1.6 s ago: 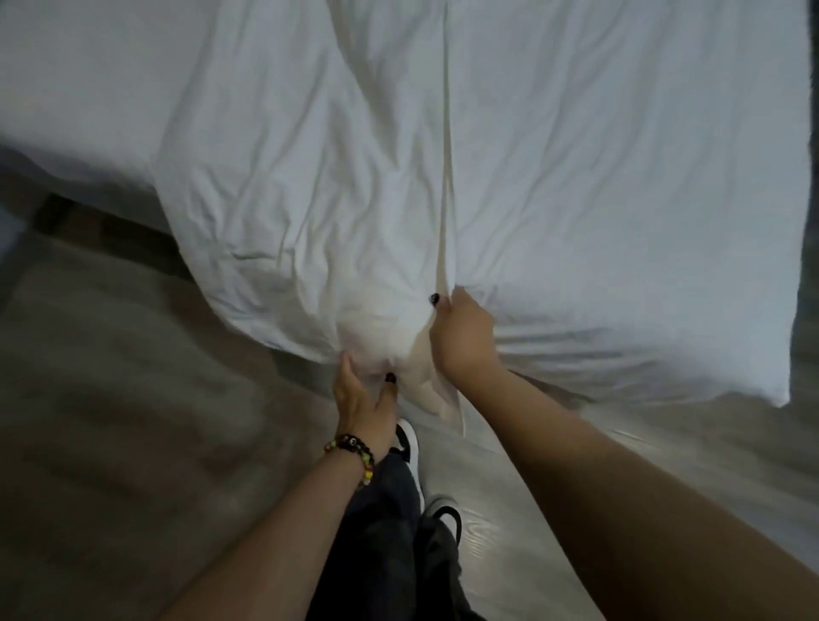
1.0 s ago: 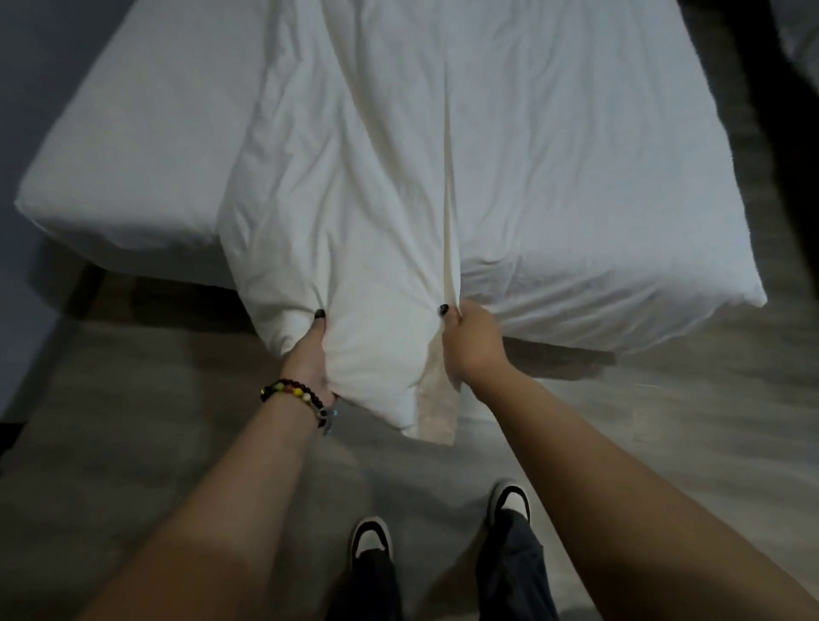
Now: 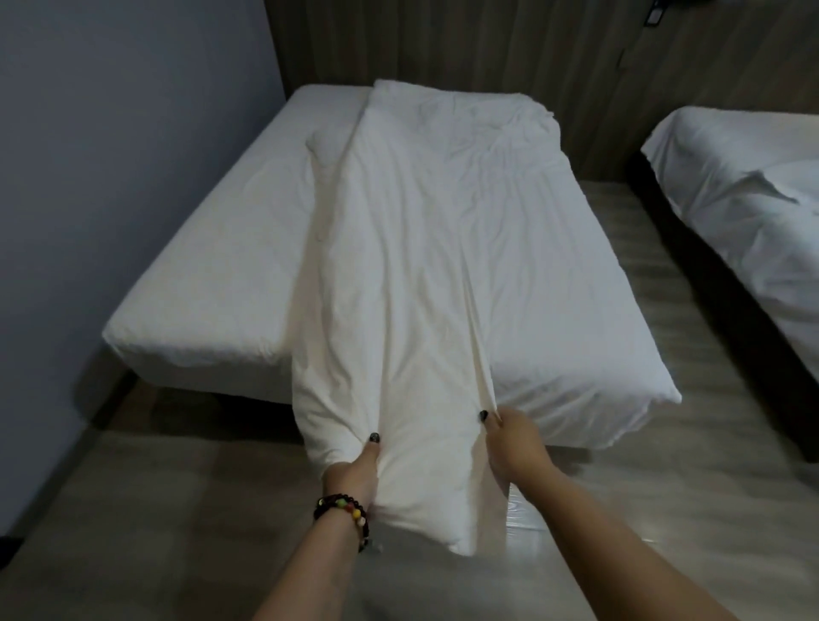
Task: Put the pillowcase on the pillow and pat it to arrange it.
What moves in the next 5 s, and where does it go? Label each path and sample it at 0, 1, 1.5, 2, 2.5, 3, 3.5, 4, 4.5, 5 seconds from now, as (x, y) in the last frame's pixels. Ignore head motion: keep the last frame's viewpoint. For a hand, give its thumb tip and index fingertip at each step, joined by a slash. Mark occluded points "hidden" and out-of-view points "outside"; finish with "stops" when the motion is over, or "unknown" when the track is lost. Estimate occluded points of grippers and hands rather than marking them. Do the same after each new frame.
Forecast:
white duvet: (442, 250) (444, 228) stops
left hand: (374, 435)/(356, 457) (409, 441)/(386, 395) (459, 362)/(429, 314) (623, 276)/(574, 241) (615, 204)/(578, 182) (707, 170)/(670, 153) (772, 133)/(736, 121) (708, 80)/(684, 72) (654, 53)/(633, 51) (578, 48)/(560, 50)
right hand: (488, 413)/(482, 431) (496, 448)/(498, 418) (524, 368)/(528, 331) (696, 288)/(684, 265) (688, 212)/(682, 197) (762, 166)/(747, 157) outside/(805, 125) (744, 81)/(734, 79) (687, 46)/(677, 41) (601, 40)/(591, 40)

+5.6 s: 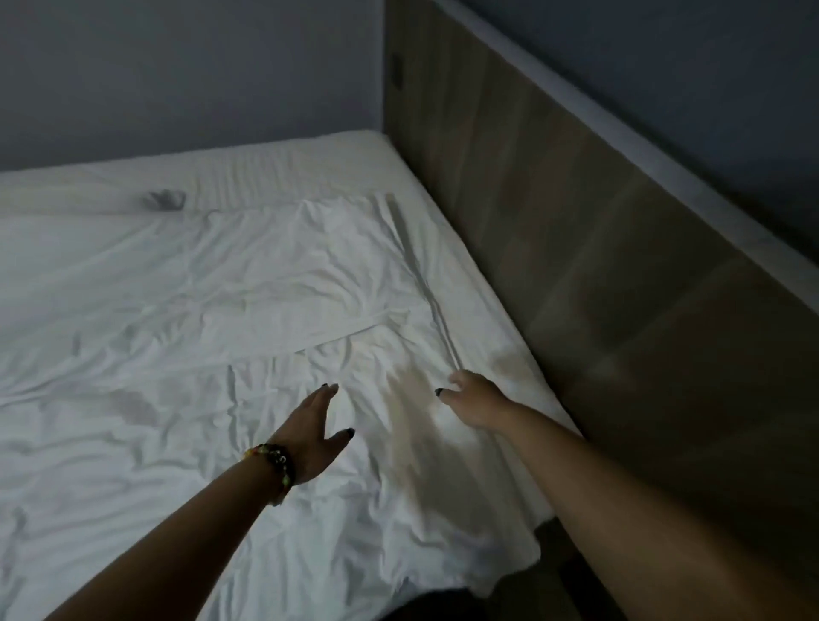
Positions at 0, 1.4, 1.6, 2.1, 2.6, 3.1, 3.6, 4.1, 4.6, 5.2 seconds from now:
white duvet: (166, 384) (300, 351) (295, 351) (304, 352) (273, 346) (284, 394) (286, 417) (277, 416) (113, 440) (51, 375)
left hand: (352, 424)/(335, 377) (384, 357)/(376, 359) (379, 354)/(372, 354) (387, 350)/(377, 326) (354, 345)/(349, 319) (406, 480)/(377, 436) outside/(386, 530) (368, 583)/(364, 520) (254, 524)/(256, 523) (224, 395)/(217, 390)
right hand: (436, 386)/(449, 373) (434, 341)/(442, 341) (434, 331)/(455, 333) (448, 319)/(455, 319) (444, 291)/(452, 287) (458, 435)/(467, 434) (503, 433)/(519, 446) (535, 450)/(551, 451) (521, 438)/(525, 424) (494, 314)/(492, 302)

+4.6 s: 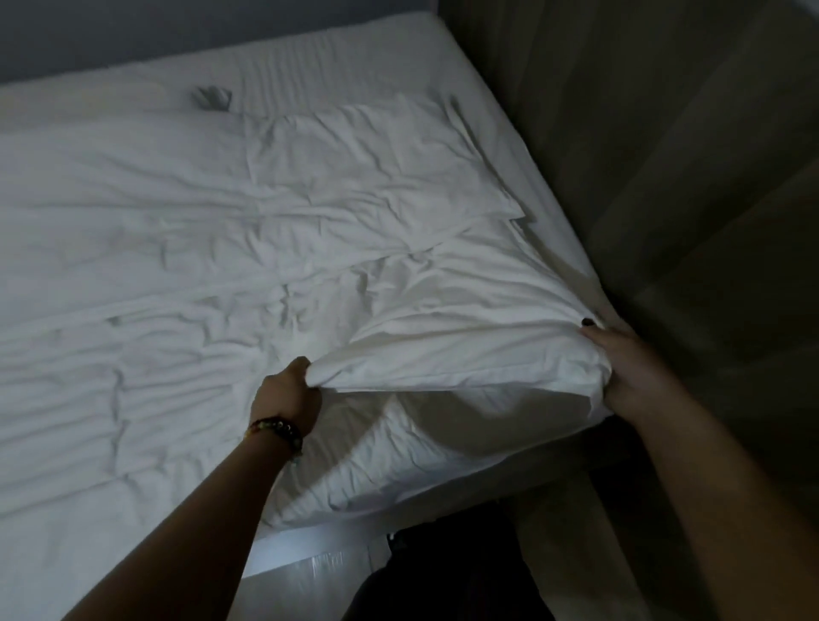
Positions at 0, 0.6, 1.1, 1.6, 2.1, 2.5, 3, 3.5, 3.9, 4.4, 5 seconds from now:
white duvet: (179, 294) (118, 221) (250, 172) (283, 186) (12, 293) stops
left hand: (306, 383)/(308, 382) (274, 251)/(266, 246) (290, 29)/(263, 58) (327, 59)/(316, 71) (339, 137)/(312, 107) (261, 155)/(214, 134) (25, 199)/outside outside outside outside outside
right hand: (576, 320)/(581, 312) (562, 166)/(560, 154) (492, 38)/(496, 59) (462, 67)/(468, 82) (362, 121)/(357, 97) (303, 152)/(295, 116) (124, 180)/(120, 115) (33, 267)/(46, 150) outside/(9, 376) outside outside

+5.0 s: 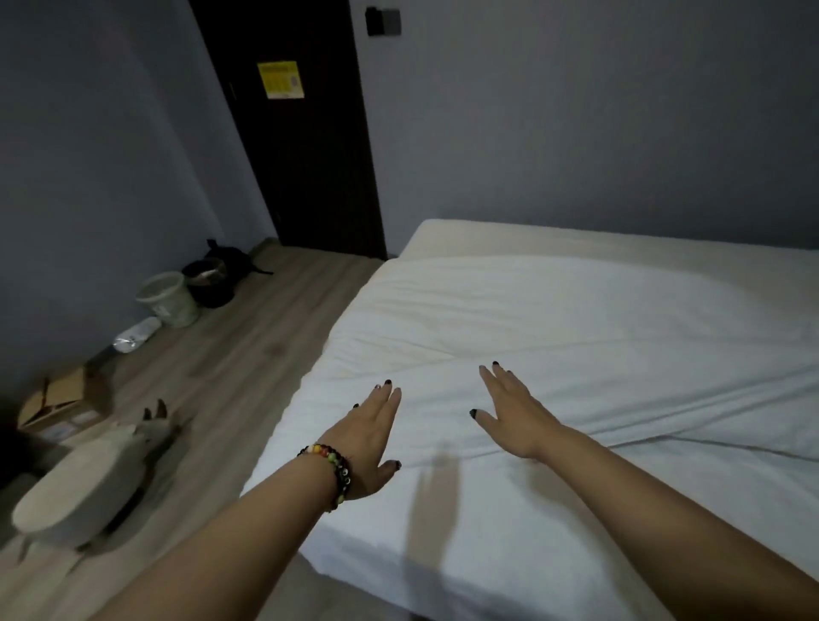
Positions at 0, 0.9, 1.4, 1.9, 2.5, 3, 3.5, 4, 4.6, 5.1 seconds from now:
white duvet: (601, 359) (601, 359) (410, 364) (376, 330) (297, 300) (259, 283) (291, 235) (276, 202) (326, 187) (336, 192)
left hand: (400, 451)/(394, 379) (226, 493)/(257, 443) (266, 499)/(289, 471) (248, 419)/(258, 416) (211, 361)/(224, 363) (200, 324)/(213, 325) (226, 296)/(246, 280) (238, 238)/(237, 241) (296, 201)/(290, 196) (286, 197)/(291, 204)
right hand: (473, 405)/(483, 360) (284, 436)/(314, 421) (296, 490)/(323, 480) (248, 473)/(277, 459) (181, 394)/(233, 398) (173, 357)/(163, 360) (224, 276)/(214, 277) (235, 219)/(232, 227) (276, 223)/(295, 230) (274, 238)/(284, 242)

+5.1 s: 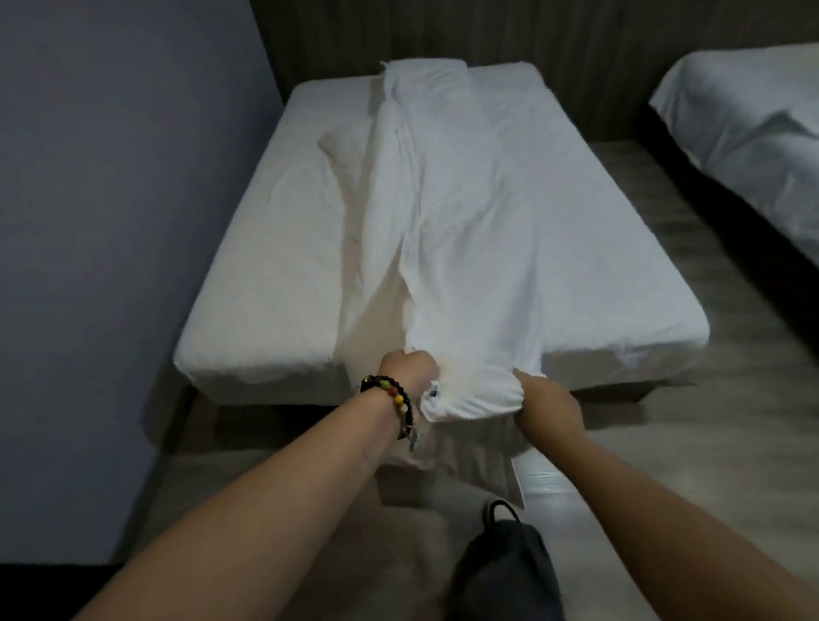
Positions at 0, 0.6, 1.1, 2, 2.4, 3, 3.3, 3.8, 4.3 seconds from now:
white duvet: (448, 218) (376, 256) (400, 252) (434, 386) (437, 385) (444, 364) (439, 340) (445, 322) (447, 292)
left hand: (425, 378)/(433, 368) (273, 454)/(286, 455) (296, 461)/(305, 459) (373, 447)/(373, 451) (383, 417)/(382, 410) (355, 427)/(355, 429) (361, 429)/(337, 426) (356, 409)/(353, 409) (355, 393)/(349, 403)
right hand: (517, 393)/(510, 377) (440, 476)/(435, 472) (426, 482)/(428, 475) (467, 469)/(475, 466) (481, 451)/(481, 440) (485, 465)/(484, 458) (488, 451)/(509, 437) (491, 431)/(504, 430) (518, 430)/(546, 417)

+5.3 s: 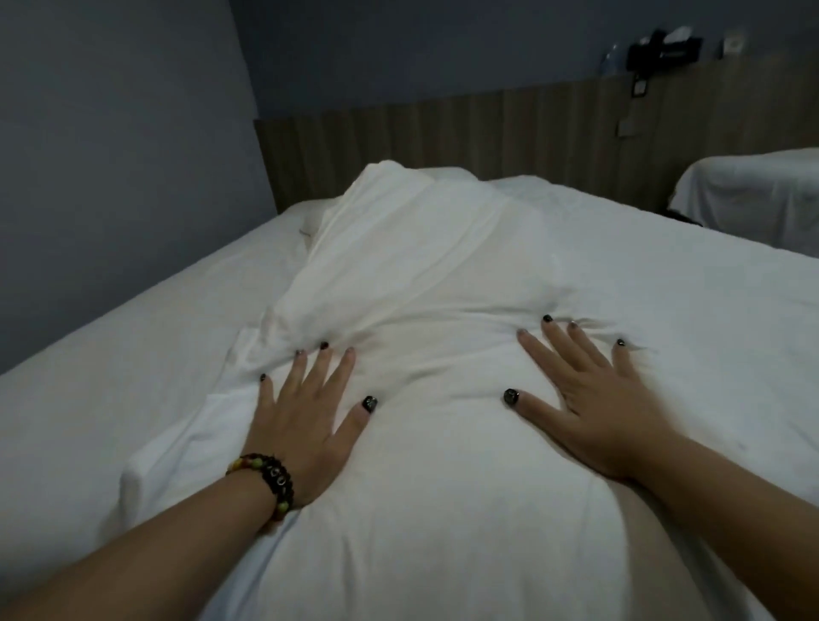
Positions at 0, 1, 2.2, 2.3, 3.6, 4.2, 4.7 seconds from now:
white duvet: (429, 275) (429, 275) (398, 220) (408, 225) (426, 301) (443, 371) (419, 329)
left hand: (360, 400)/(346, 341) (366, 423)/(342, 393) (297, 214)/(283, 222) (315, 225)/(302, 236) (228, 574)/(193, 557) outside unknown
right hand: (519, 392)/(524, 323) (499, 380)/(513, 328) (277, 276)/(324, 244) (286, 280)/(334, 255) (642, 534)/(719, 535) outside unknown

